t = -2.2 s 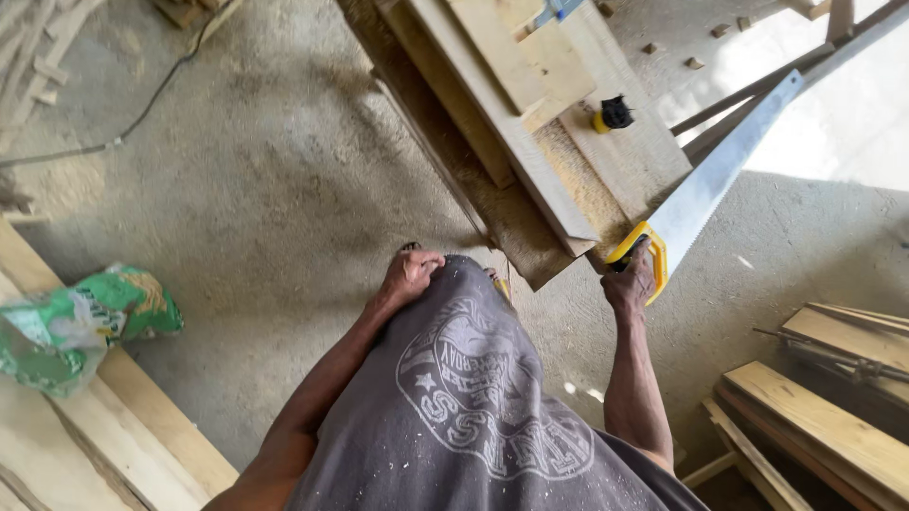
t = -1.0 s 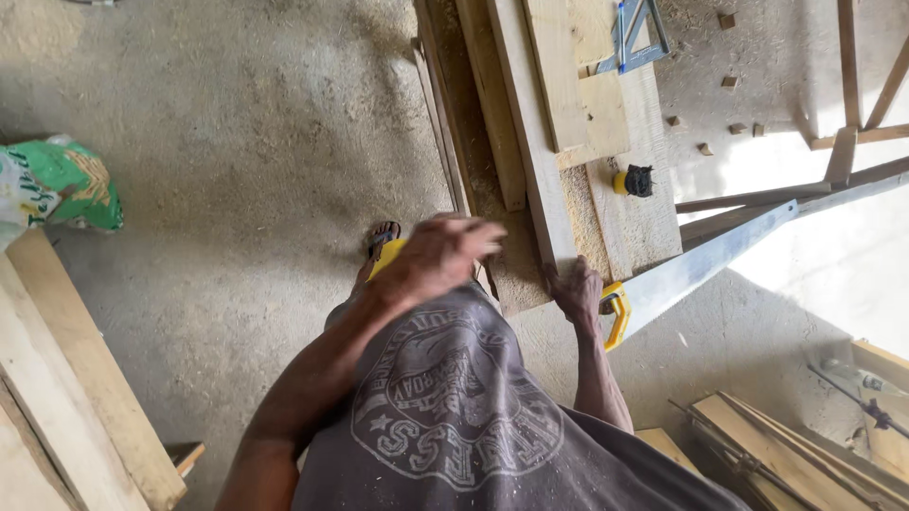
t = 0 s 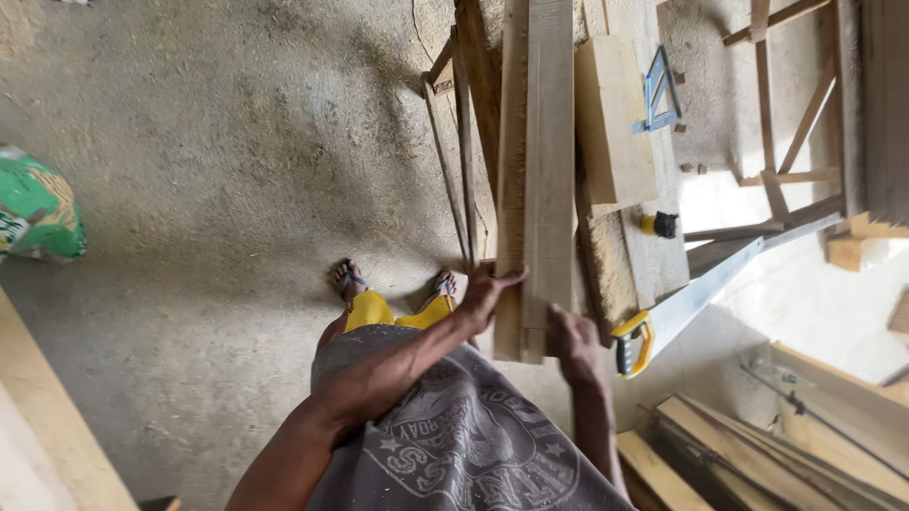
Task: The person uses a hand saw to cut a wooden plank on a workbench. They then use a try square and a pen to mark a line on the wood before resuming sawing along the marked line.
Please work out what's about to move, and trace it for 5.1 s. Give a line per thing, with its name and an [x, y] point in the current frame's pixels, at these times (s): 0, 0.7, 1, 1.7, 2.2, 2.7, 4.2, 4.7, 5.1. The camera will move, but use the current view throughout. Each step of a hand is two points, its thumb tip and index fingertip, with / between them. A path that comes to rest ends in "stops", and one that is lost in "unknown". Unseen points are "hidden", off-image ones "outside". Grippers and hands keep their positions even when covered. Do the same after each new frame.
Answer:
long wooden plank: [537, 156] [431, 85] [457, 15] outside [499, 103] [546, 112] [564, 139] [563, 164] [564, 165]
left hand: [527, 272]/[523, 266] [343, 211]/[315, 193] [321, 164]/[298, 143] [247, 39]/outside outside outside outside outside [606, 32]/[630, 18]
right hand: [561, 310]/[558, 323] [386, 211]/[366, 225] [474, 61]/[431, 74] outside [527, 111]/[524, 77] [572, 186]/[576, 156] [624, 223]/[600, 223] [634, 225]/[613, 224] [693, 154]/[692, 153]

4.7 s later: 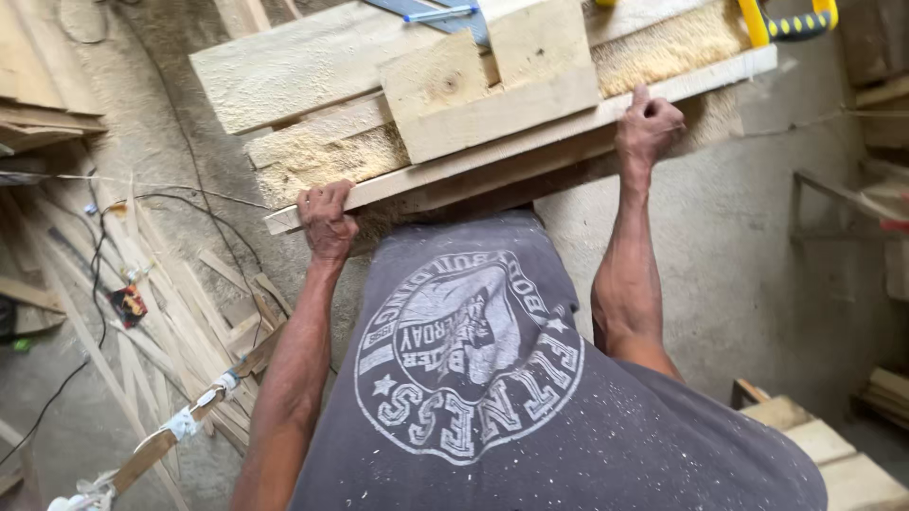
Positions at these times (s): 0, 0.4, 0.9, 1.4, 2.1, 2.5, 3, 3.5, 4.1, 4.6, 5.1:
long wooden plank: [525, 139] [530, 144] [456, 156] stops
triangular metal try square: [447, 14] [447, 14] [447, 14] outside [418, 45] [373, 233] [317, 268] [304, 243] [299, 245] [296, 248] [309, 226]
blue ballpoint pen: [440, 14] [440, 14] [440, 14] outside [323, 20] [334, 212] [274, 232] [257, 248] [267, 244] [266, 245] [262, 217]
left hand: [334, 207]/[350, 184] [425, 172]/[406, 143] [437, 243]/[413, 238] [330, 259]/[276, 248] [337, 221]/[312, 197] [332, 268]/[322, 264] [306, 276]/[296, 276] [317, 233]/[319, 233] [307, 241]/[312, 239] [303, 246]/[309, 241] [307, 241]/[311, 243]
right hand: [642, 86]/[634, 116] outside [456, 15]/[457, 7] outside outside/[355, 28] [363, 214]/[377, 211] [297, 257]/[303, 256] [282, 270]/[279, 270] [289, 267]/[291, 260] [286, 269]/[287, 262] [287, 234]/[287, 237]

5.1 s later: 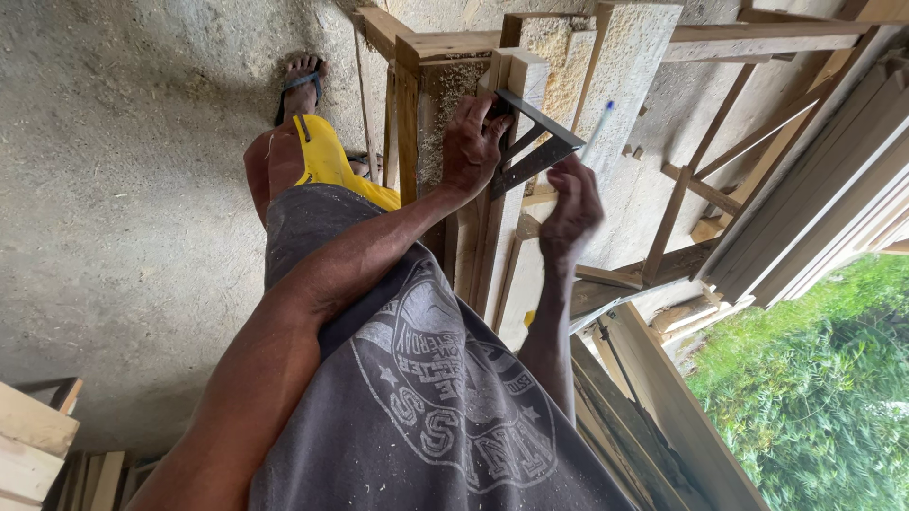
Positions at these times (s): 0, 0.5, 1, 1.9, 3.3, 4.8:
triangular metal try square: [533, 139] [532, 138] [523, 150] [523, 146] [490, 357] [481, 399]
blue ballpoint pen: [594, 135] [654, 40] [500, 57] [510, 59] [529, 404] [396, 439]
left hand: [511, 115]/[497, 102] [506, 118]/[494, 101] [507, 116]/[496, 109] [505, 119]/[495, 106] [476, 352]/[488, 355] [481, 394]/[480, 398]
right hand: [573, 172]/[561, 152] [609, 84]/[615, 66] [507, 76]/[507, 73] [531, 86]/[529, 93] [533, 397]/[529, 389] [405, 437]/[402, 432]

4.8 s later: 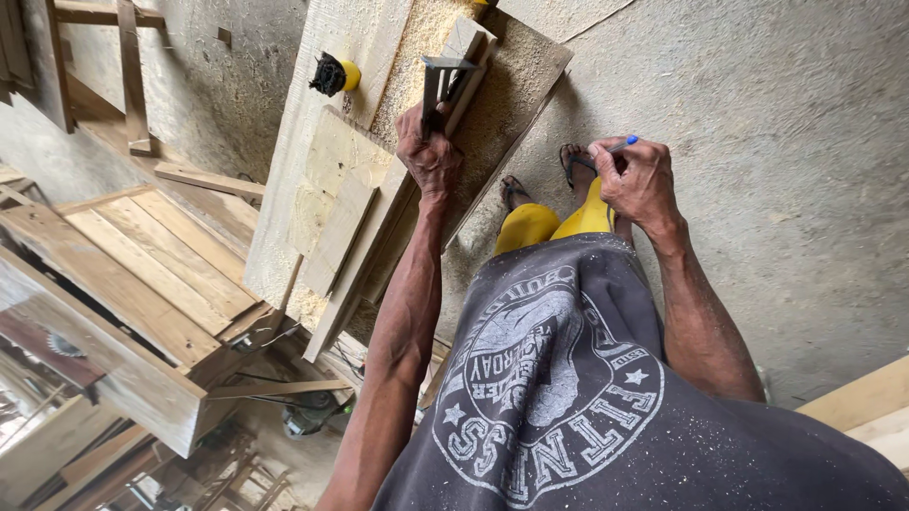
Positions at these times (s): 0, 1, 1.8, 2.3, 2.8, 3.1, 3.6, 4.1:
triangular metal try square: [440, 85] [442, 81] [441, 78] [437, 80] [310, 145] [244, 221] [255, 205] [256, 185]
blue ballpoint pen: [614, 148] [582, 110] [523, 69] [515, 67] [505, 121] [328, 163] [254, 186] [248, 181]
left hand: [430, 116]/[437, 103] [433, 116]/[437, 100] [434, 114]/[434, 96] [432, 114]/[436, 104] [331, 149]/[333, 147] [252, 212]/[241, 207] [261, 204]/[267, 197] [272, 186]/[272, 186]
right hand: [594, 146]/[596, 147] [564, 105]/[557, 107] [496, 55]/[490, 49] [494, 51]/[486, 48] [475, 120]/[471, 114] [323, 182]/[317, 161] [268, 202]/[261, 188] [258, 191]/[256, 183]

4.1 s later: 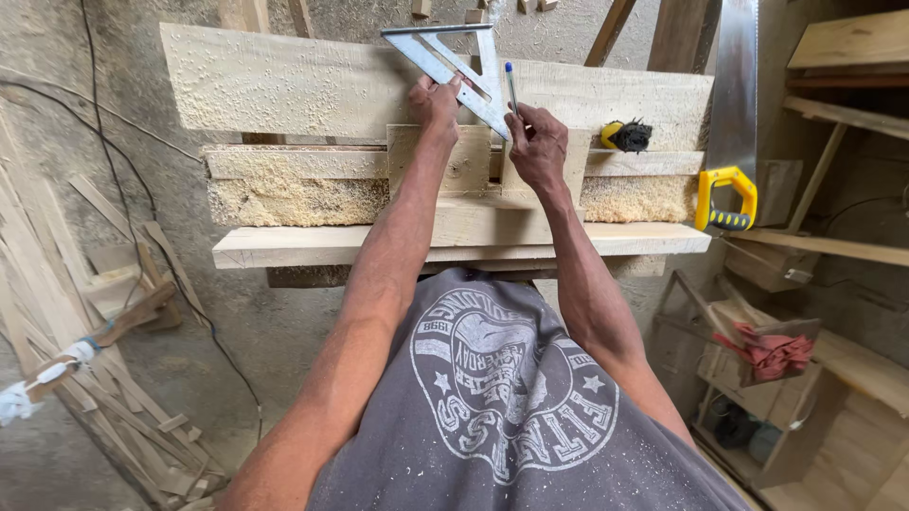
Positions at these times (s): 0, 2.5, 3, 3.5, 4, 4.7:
triangular metal try square: [462, 67] hidden hidden [483, 99] [473, 93] [473, 93]
blue ballpoint pen: [511, 92] [507, 98] [503, 90] [508, 96] [465, 75] [473, 90]
right hand: [509, 115]/[511, 103] [509, 113]/[511, 100] [506, 106]/[506, 93] [511, 111]/[513, 98] [486, 90]/[485, 76] [710, 210]/[730, 205]

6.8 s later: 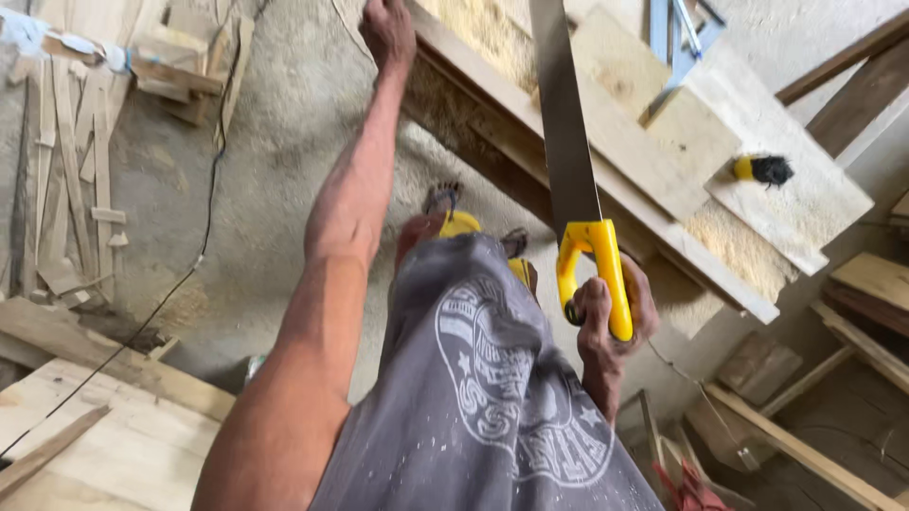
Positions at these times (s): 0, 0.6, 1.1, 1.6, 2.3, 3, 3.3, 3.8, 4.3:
hand saw with yellow handle: [567, 142] [508, 86] [477, 153] [493, 242] [473, 245] [449, 230] [451, 233] [444, 176] [440, 152]
long wooden plank: [582, 153] [586, 158] [593, 177] [598, 178] [606, 179] [610, 186] [614, 180] [607, 187] [609, 174]
left hand: outside [419, 11]/[423, 18] [401, 22]/[422, 5] unknown
right hand: [605, 268]/[615, 245] [550, 232]/[567, 211] [508, 273]/[523, 245] [519, 356]/[534, 329] [514, 385]/[527, 354] [486, 341]/[496, 317] [485, 351]/[495, 329] [468, 254]/[483, 230] [462, 243]/[462, 234]

